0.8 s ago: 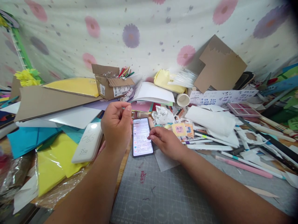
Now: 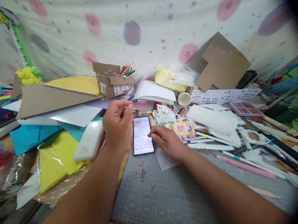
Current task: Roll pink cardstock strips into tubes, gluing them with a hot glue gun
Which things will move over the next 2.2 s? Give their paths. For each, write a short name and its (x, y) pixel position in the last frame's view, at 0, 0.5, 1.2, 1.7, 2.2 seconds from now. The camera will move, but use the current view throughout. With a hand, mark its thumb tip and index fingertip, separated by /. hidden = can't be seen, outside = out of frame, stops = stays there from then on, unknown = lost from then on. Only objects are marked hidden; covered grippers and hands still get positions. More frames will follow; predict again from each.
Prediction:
right hand: (152, 135)/(150, 137) (150, 143)/(150, 149) (147, 151)/(147, 154) (151, 141)/(150, 144) (153, 134)/(152, 140)

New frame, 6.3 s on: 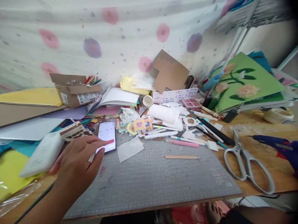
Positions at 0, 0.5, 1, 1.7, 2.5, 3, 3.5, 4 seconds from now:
white paper towel roll: (163, 114) (163, 114) (163, 114) (159, 112) (170, 143) (170, 149) (173, 148) (165, 151)
left hand: (103, 148)/(109, 143) (162, 184)/(172, 179) (188, 191)/(185, 189) (190, 203)/(181, 194) (163, 147)/(170, 137) (167, 153)/(167, 138) (170, 153)/(162, 133) (170, 165)/(165, 132)

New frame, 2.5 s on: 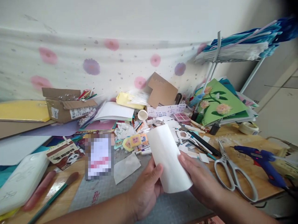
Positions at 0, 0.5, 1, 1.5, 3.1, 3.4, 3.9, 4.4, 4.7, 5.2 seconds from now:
white paper towel roll: (169, 159) (170, 165) (172, 164) (167, 168) (161, 164) (164, 164) (163, 160) (163, 165) (167, 172) (176, 180)
left hand: (163, 163)/(168, 153) (167, 170)/(164, 153) (170, 169)/(160, 149) (172, 182)/(163, 148) (176, 206)/(166, 152) (180, 206)/(163, 154) (179, 205)/(162, 153) (173, 191)/(161, 152) (159, 171)/(167, 155) (171, 179)/(174, 159)
right hand: (179, 155)/(165, 151) (179, 170)/(173, 153) (187, 163)/(184, 149) (174, 198)/(166, 171) (169, 192)/(171, 202) (174, 197)/(175, 205) (178, 194)/(174, 199) (192, 201)/(191, 210) (198, 172)/(189, 163) (181, 193)/(167, 167)

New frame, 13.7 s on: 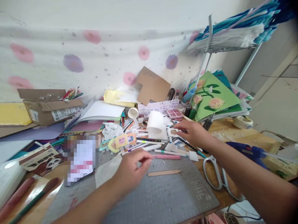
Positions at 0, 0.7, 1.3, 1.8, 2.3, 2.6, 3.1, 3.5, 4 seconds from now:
cardboard piece wrapped in white tissue: (173, 132) (176, 143) (161, 166) (156, 160) (152, 160) (151, 158) (172, 192) (174, 187) (164, 189)
left hand: (149, 158)/(152, 160) (154, 175)/(157, 165) (162, 182)/(153, 151) (155, 168)/(150, 151) (157, 173)/(148, 147) (155, 169)/(148, 146) (177, 216)/(171, 179) (174, 219)/(168, 172) (158, 196)/(165, 178)
right hand: (177, 132)/(174, 129) (180, 150)/(172, 137) (164, 179)/(161, 156) (165, 169)/(161, 158) (160, 170)/(161, 172) (176, 152)/(174, 150) outside/(162, 174) (177, 198)/(166, 167) (171, 148)/(168, 139)

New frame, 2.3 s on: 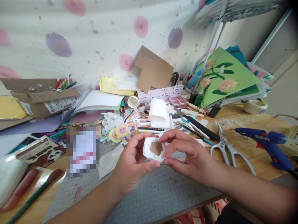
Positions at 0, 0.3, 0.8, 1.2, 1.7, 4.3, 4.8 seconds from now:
cardboard piece wrapped in white tissue: (155, 149) (154, 147) (178, 179) (181, 173) (170, 177) hidden (169, 223)
white tissue sheet: hidden hidden hidden hidden hidden (215, 199) (192, 188)
left hand: (161, 164)/(151, 136) (159, 160)/(151, 135) (186, 208)/(178, 169) (183, 211)/(174, 162) (163, 185)/(170, 167) outside outside
right hand: (164, 161)/(166, 162) (183, 141)/(182, 138) (184, 215)/(168, 165) (184, 188)/(171, 156) (176, 136)/(172, 127) (194, 168)/(190, 169) (179, 164)/(170, 158)

